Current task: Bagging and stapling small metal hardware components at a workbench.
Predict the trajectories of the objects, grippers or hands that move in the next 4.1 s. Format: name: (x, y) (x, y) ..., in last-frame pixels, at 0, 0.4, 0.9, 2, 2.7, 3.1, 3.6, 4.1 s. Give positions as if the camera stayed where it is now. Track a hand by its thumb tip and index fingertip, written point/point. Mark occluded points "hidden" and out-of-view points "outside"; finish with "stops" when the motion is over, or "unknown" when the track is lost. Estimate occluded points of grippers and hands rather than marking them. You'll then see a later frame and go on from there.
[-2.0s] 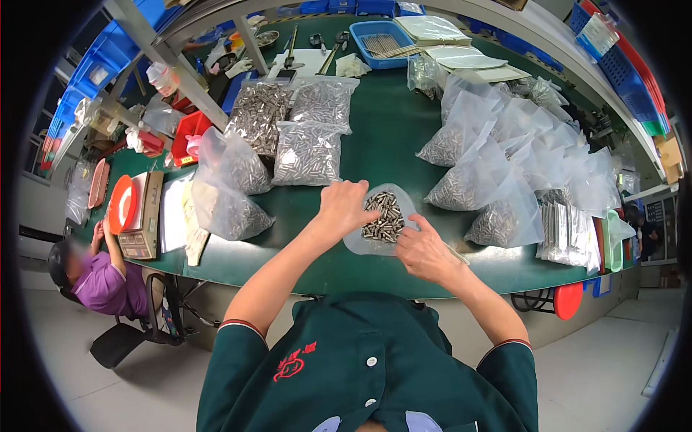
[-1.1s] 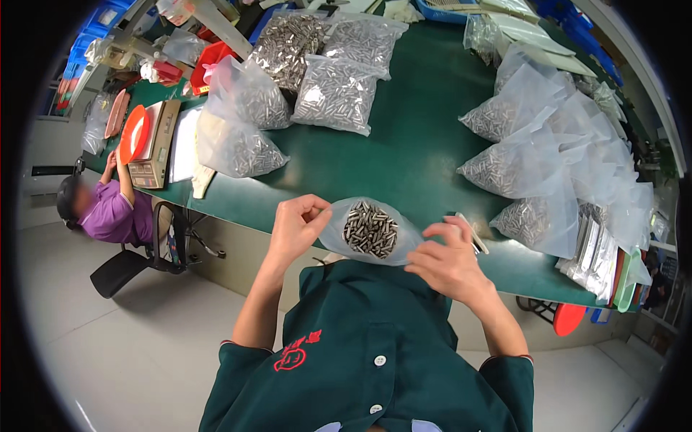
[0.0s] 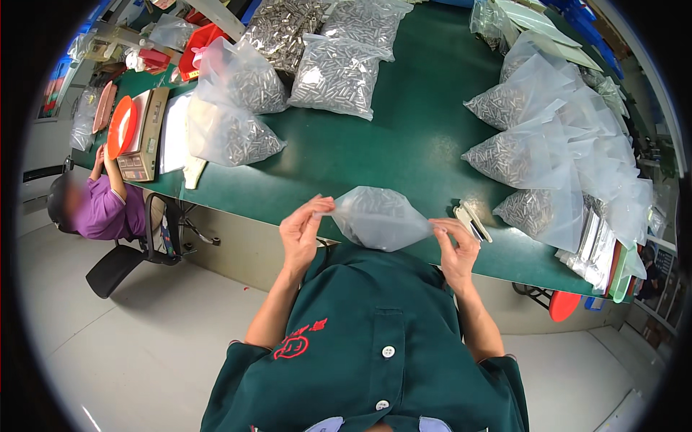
clear plastic bag of metal pins: (377, 218) (376, 219) (375, 221) (381, 207) stops
left hand: (322, 218)/(332, 211) (322, 216)/(331, 213) (318, 240)/(325, 241) (342, 174)/(343, 191) (340, 170)/(342, 190) (331, 167)/(330, 163) (338, 180)/(344, 170) (330, 181)/(334, 169)
right hand: (430, 230)/(430, 225) (423, 232)/(422, 226) (424, 263)/(424, 258) (421, 186)/(417, 197) (422, 180)/(417, 190) (430, 180)/(427, 181) (423, 191)/(423, 180) (424, 191)/(424, 181)

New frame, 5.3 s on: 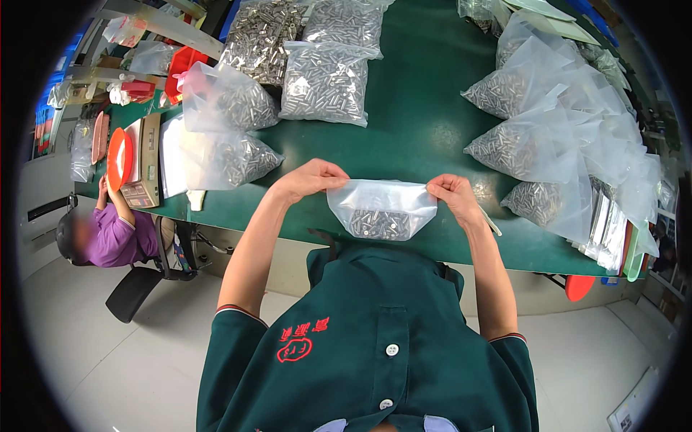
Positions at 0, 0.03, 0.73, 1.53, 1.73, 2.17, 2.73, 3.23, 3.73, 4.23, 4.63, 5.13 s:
left hand: (342, 183)/(345, 185) (344, 184)/(346, 186) (357, 178)/(351, 179) (362, 175)/(353, 178) (367, 176)/(356, 177) (369, 165)/(359, 174) (390, 167)/(377, 164) (373, 173)/(362, 176) (343, 178)/(345, 181) (382, 178)/(375, 170) (385, 197)/(375, 185) (383, 194)/(372, 188)
right hand: (424, 189)/(423, 192) (425, 188)/(424, 190) (431, 190)/(432, 193) (429, 183)/(428, 189) (430, 183)/(430, 188) (426, 184)/(427, 188) (433, 178)/(433, 183) (419, 185)/(423, 189) (420, 183)/(424, 189) (419, 180)/(425, 190) (416, 185)/(426, 198) (421, 187)/(438, 202)

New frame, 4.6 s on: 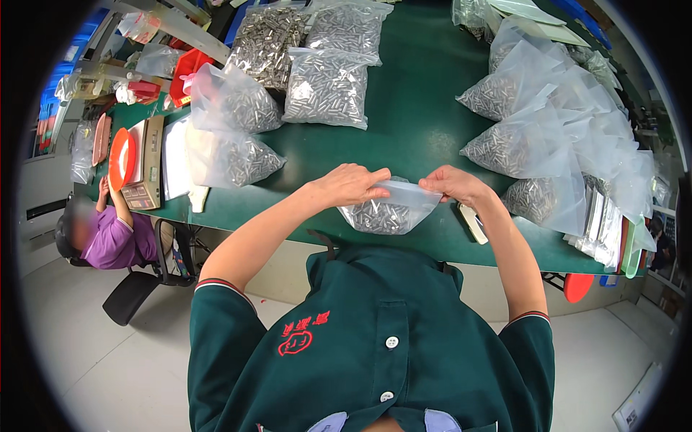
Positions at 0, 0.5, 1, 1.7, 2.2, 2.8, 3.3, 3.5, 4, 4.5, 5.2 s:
left hand: (385, 195)/(375, 185) (383, 193)/(372, 188) (382, 194)/(371, 189) (379, 191)/(372, 188) (378, 192)/(368, 188) (352, 200)/(355, 188) (345, 188)/(339, 190) (349, 189)/(343, 190) (381, 178)/(372, 180) (392, 179)/(378, 179) (403, 184)/(402, 184)
right hand: (414, 184)/(425, 197) (420, 186)/(436, 201) (419, 188)/(441, 199) (437, 200)/(432, 195) (427, 204)/(430, 202) (428, 198)/(432, 202) (423, 194)/(427, 202) (421, 193)/(424, 201) (423, 182)/(426, 195) (419, 172)/(424, 186) (461, 225)/(483, 205)

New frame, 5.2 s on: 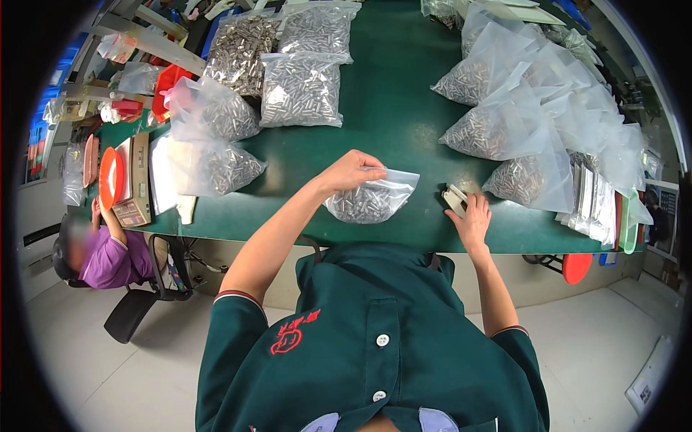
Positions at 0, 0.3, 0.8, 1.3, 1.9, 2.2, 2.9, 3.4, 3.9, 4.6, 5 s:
clear plastic bag of metal pins: (369, 198) (368, 197) (368, 198) (371, 199) (372, 198) (370, 199) (368, 198) (364, 200) (359, 198) (353, 199) (349, 198)
cream stapler: (458, 202) (460, 189) (387, 165) (358, 164) (372, 156) (377, 158) (370, 161) (351, 160) (359, 158) (319, 159) (322, 160)
left hand: (381, 177)/(381, 177) (380, 175)/(380, 177) (382, 174)/(381, 174) (384, 174)/(384, 173) (383, 174)/(384, 172) (383, 174)/(383, 172) (382, 172)/(380, 171) (372, 172)/(368, 167) (355, 173)/(348, 168) (340, 172)/(340, 152) (331, 173)/(329, 160)
right hand: (447, 214)/(468, 191) (465, 182)/(461, 176) (419, 148)/(418, 145) (411, 146)/(412, 146) (419, 133)/(416, 141) (419, 133)/(415, 142) (412, 122)/(404, 134) (393, 120)/(388, 136) (391, 120)/(386, 135) (353, 117)/(353, 131) (358, 120)/(355, 135)

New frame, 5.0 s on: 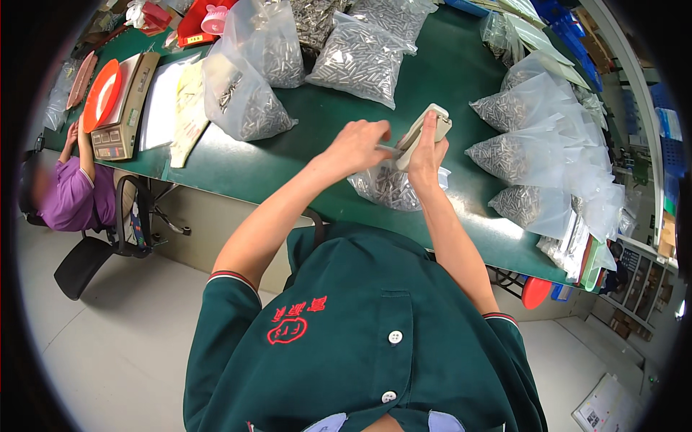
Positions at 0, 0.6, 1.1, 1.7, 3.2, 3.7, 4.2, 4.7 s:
clear plastic bag of metal pins: (390, 181) (389, 181) (386, 181) (382, 186) (424, 188) (429, 139) (439, 138) (460, 43)
cream stapler: (423, 136) (420, 134) (389, 123) (384, 120) (478, 220) stops
left hand: (380, 152)/(381, 139) (364, 148)/(363, 141) (359, 149)/(352, 146) (368, 160)/(359, 142) (370, 166)/(376, 167) (414, 140)/(377, 138) (415, 137)/(390, 138) (440, 71)/(427, 46)
right hand: (429, 111)/(413, 124) (426, 110)/(415, 121) (396, 98)/(387, 112) (392, 92)/(378, 110) (439, 196)/(436, 197) (426, 144)/(430, 154) (441, 141)/(440, 159) (449, 59)/(464, 67)

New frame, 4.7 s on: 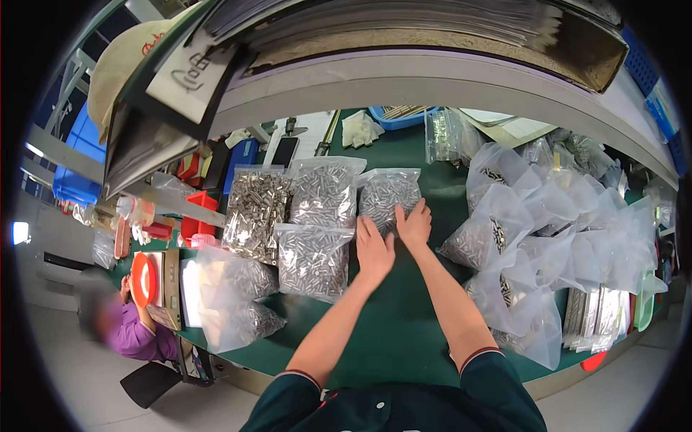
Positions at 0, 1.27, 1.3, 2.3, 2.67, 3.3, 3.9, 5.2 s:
clear plastic bag of metal pins: (389, 198) (397, 187) (401, 185) (392, 197) stops
cream stapler: (464, 361) (464, 361) (464, 361) (464, 361) (460, 357) (528, 347) (530, 361) (530, 361)
clear plastic bag of metal pins: (500, 294) (500, 294) (500, 294) (500, 294) (500, 294) (500, 294) (489, 294) (384, 369)
left hand: (386, 233)/(364, 214) (407, 192)/(384, 168) (407, 193)/(384, 169) (453, 298)/(457, 293) (434, 335)/(438, 332) (426, 340)/(429, 337) (474, 302)/(494, 282) (355, 400)/(354, 377)
right hand: (397, 207)/(418, 201) (399, 217)/(424, 203) (400, 218)/(424, 204) (513, 350)/(516, 347) (452, 365)/(465, 350) (521, 354)/(534, 341) (533, 300)/(526, 290) (423, 401)/(413, 385)

